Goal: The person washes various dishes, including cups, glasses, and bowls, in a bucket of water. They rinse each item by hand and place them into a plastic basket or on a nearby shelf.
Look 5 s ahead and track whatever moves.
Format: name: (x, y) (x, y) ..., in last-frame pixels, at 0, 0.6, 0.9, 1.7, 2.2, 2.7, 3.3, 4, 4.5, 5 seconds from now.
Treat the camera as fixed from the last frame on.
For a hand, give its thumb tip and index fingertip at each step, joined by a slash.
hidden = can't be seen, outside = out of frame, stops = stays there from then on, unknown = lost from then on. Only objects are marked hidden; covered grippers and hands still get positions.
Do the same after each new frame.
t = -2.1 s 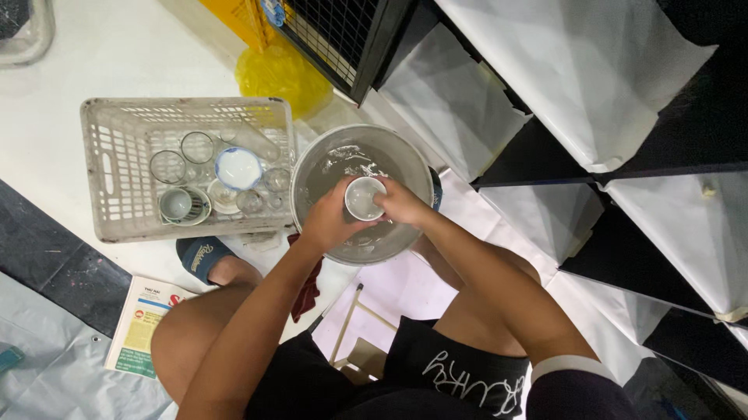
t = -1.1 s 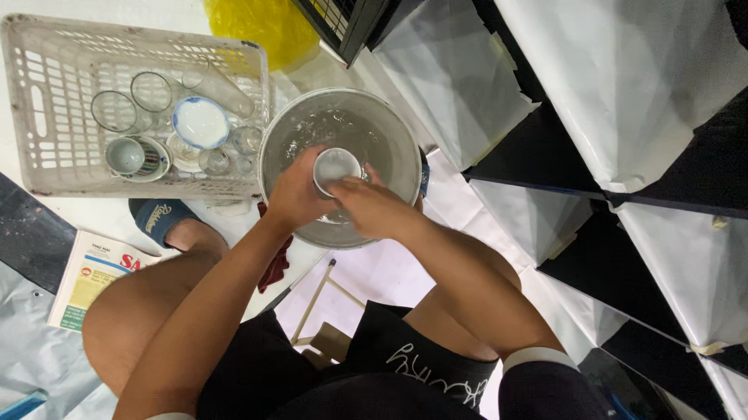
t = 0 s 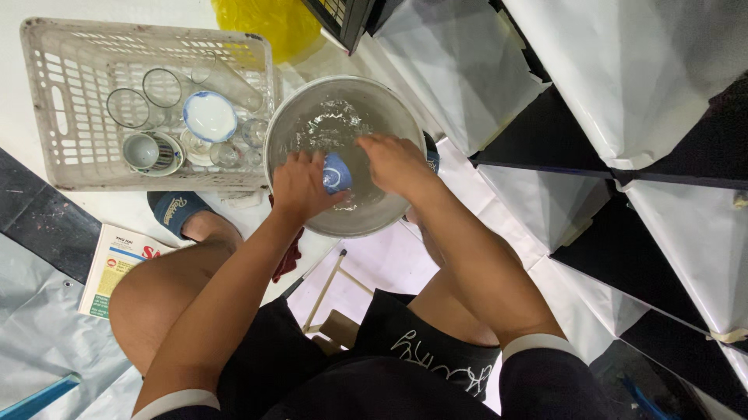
small blue cup with white inside: (334, 174) (336, 154) (338, 162) (323, 157) (334, 148) (334, 149) (330, 160) (318, 154) (328, 139) (329, 183)
left hand: (342, 195)/(318, 158) (350, 168)/(324, 156) (347, 172)/(328, 140) (338, 181)/(313, 129) (343, 181)/(323, 131) (339, 179)/(320, 131) (326, 184)/(324, 140) (336, 169)/(301, 141) (332, 165)/(319, 120) (339, 208)/(319, 158)
right hand: (378, 161)/(359, 141) (367, 166)/(359, 144) (370, 166)/(361, 143) (344, 175)/(320, 155) (351, 194)/(332, 180) (358, 187)/(327, 173) (367, 168)/(346, 146) (358, 167)/(336, 147) (358, 167)/(334, 150) (352, 160)/(328, 158)

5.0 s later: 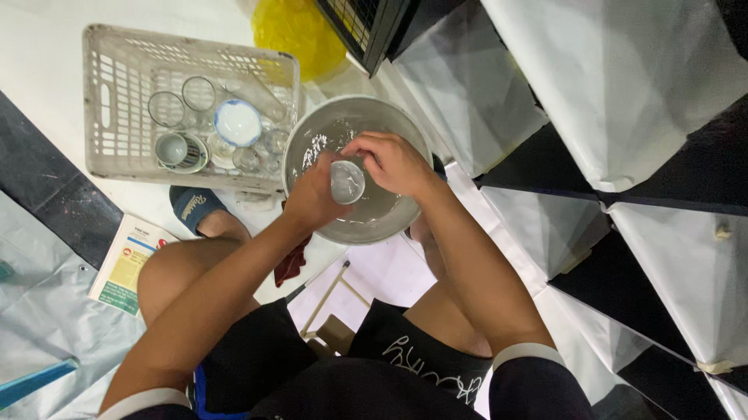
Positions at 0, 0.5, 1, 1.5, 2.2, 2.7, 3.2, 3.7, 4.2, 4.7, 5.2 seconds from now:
small blue cup with white inside: (345, 182) (337, 170) (337, 158) (337, 164) (339, 164) (345, 164) (358, 147) (348, 152) (349, 151) (351, 143) (346, 141)
left hand: (351, 207)/(339, 158) (338, 196)/(332, 150) (332, 182)/(328, 139) (330, 188)/(330, 144) (325, 178)/(330, 144) (343, 183)/(339, 148) (358, 177)/(353, 125) (339, 178)/(344, 127) (340, 176)/(346, 124) (344, 169)/(347, 120) (333, 170)/(340, 122)
right hand: (370, 161)/(348, 156) (353, 194)/(330, 174) (348, 197)/(325, 172) (372, 177)/(347, 160) (371, 173)/(358, 150) (370, 173)/(358, 149) (371, 170)/(347, 154) (356, 185)/(344, 162) (363, 176)/(337, 153) (355, 178)/(333, 145) (352, 175)/(327, 151)

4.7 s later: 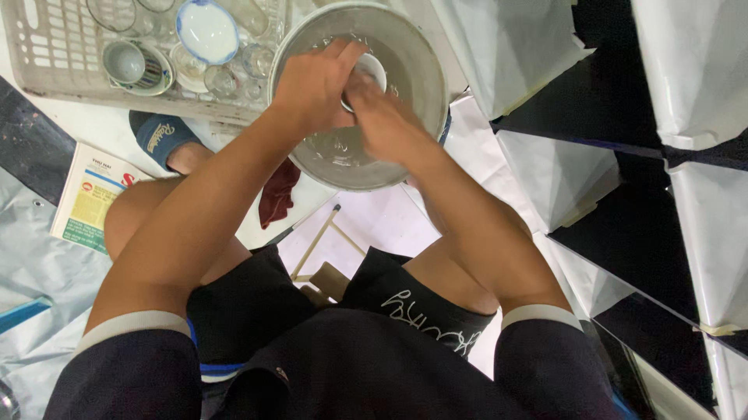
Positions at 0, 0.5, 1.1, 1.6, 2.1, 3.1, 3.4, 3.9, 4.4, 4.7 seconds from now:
small blue cup with white inside: (365, 79) (358, 77) (340, 74) (338, 100) (345, 118) (98, 56) (38, 70) (83, 53) (77, 50) (90, 100)
left hand: (354, 111)/(363, 50) (341, 112)/(353, 52) (336, 104)/(342, 41) (335, 125)/(341, 66) (337, 110)/(346, 90) (194, 77)/(126, 19) (120, 90)/(48, 51) (153, 90)/(93, 54) (150, 81)/(61, 38) (133, 51)/outside
right hand: (367, 123)/(343, 81) (362, 120)/(334, 88) (359, 120)/(326, 85) (385, 88)/(362, 75) (384, 90)/(369, 71) (295, 118)/(268, 86) (276, 138)/(249, 117) (261, 156)/(235, 130) (290, 143)/(270, 121) (330, 140)/(313, 120)

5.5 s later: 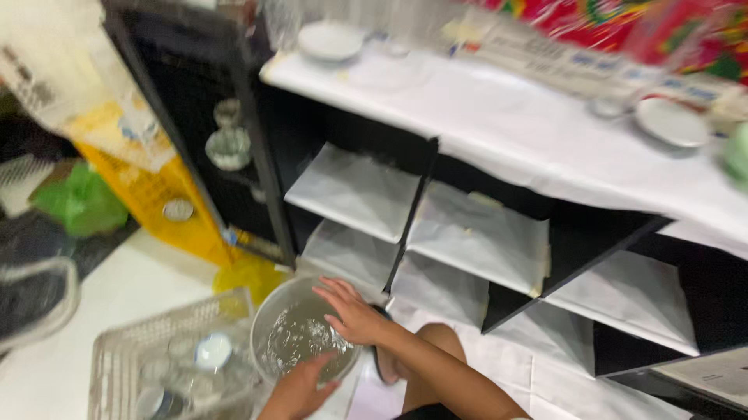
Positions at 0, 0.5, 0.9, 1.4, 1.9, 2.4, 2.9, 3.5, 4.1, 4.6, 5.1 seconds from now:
tall clear drinking glass: (637, 56) (637, 56) (612, 38) (677, 19) (345, 212) (316, 284) (340, 318) (315, 294) (316, 286) (321, 305) (312, 297)
left hand: (335, 382)/(331, 350) (462, 372)/(472, 327) (554, 370)/(564, 322) (525, 360)/(531, 315) (321, 310)/(303, 271) (292, 328)/(288, 310) (317, 333)/(314, 322) (318, 313)/(296, 276) (330, 301)/(311, 270) (333, 311)/(315, 281) (329, 314)/(306, 283)
right hand: (328, 318)/(315, 287) (524, 189)/(531, 160) (588, 41)/(679, 26) (622, 41)/outside (328, 258)/(348, 182) (320, 309)/(319, 280) (339, 332)/(346, 306) (324, 322)/(320, 293) (342, 273)/(326, 268) (332, 317)/(325, 319) (328, 286)/(312, 287)

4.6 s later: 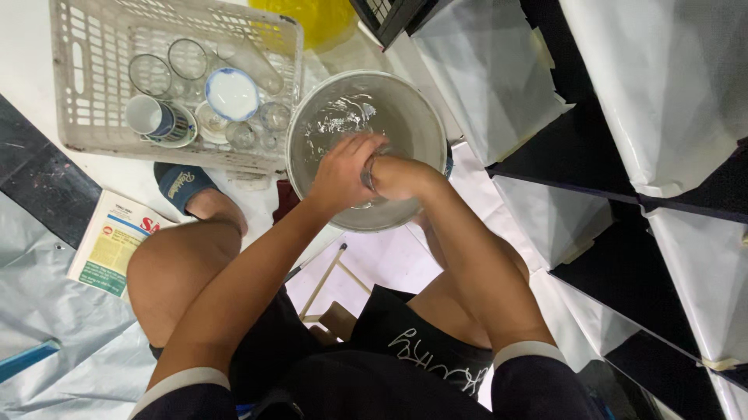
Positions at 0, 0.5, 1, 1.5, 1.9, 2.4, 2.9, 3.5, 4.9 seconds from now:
tall clear drinking glass: (373, 171) (371, 161) (362, 164) (315, 187) (344, 160) (344, 159) (369, 149) (357, 165) (336, 176)
left hand: (385, 189)/(386, 140) (379, 190)/(369, 132) (378, 189)/(358, 137) (354, 205)/(334, 167) (378, 178)/(364, 133) (369, 173)/(355, 142) (365, 177)/(371, 125) (359, 182)/(360, 135) (356, 194)/(346, 146)
right hand: (370, 183)/(359, 176) (401, 160)/(378, 146) (410, 138)/(403, 111) (402, 143)/(396, 110) (414, 126)/(406, 90) (410, 138)/(400, 104) (399, 143)/(389, 132) (352, 174)/(344, 172) (373, 140)/(362, 116)

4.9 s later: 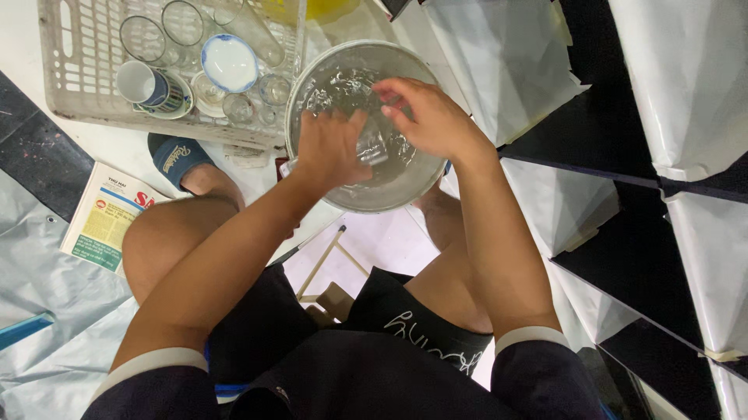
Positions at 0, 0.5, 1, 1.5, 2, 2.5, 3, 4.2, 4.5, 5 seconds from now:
tall clear drinking glass: (345, 152) (332, 154) (359, 100) (371, 139) (355, 139) (371, 134) (373, 153) (396, 163) (369, 134) (372, 129)
left hand: (365, 172)/(357, 121) (369, 163)/(358, 117) (380, 111)/(348, 66) (355, 119)/(334, 57) (337, 81)/(327, 39) (364, 141)/(372, 139) (371, 161)/(385, 158) (342, 128)/(336, 113) (341, 132)/(336, 108) (338, 132)/(334, 107)
right hand: (388, 113)/(377, 87) (378, 110)/(371, 86) (362, 136)/(357, 72) (374, 160)/(368, 123) (355, 158)/(353, 117) (365, 163)/(360, 110) (382, 172)/(360, 131) (370, 163)/(393, 161) (363, 154)/(382, 116) (373, 155)/(385, 105)

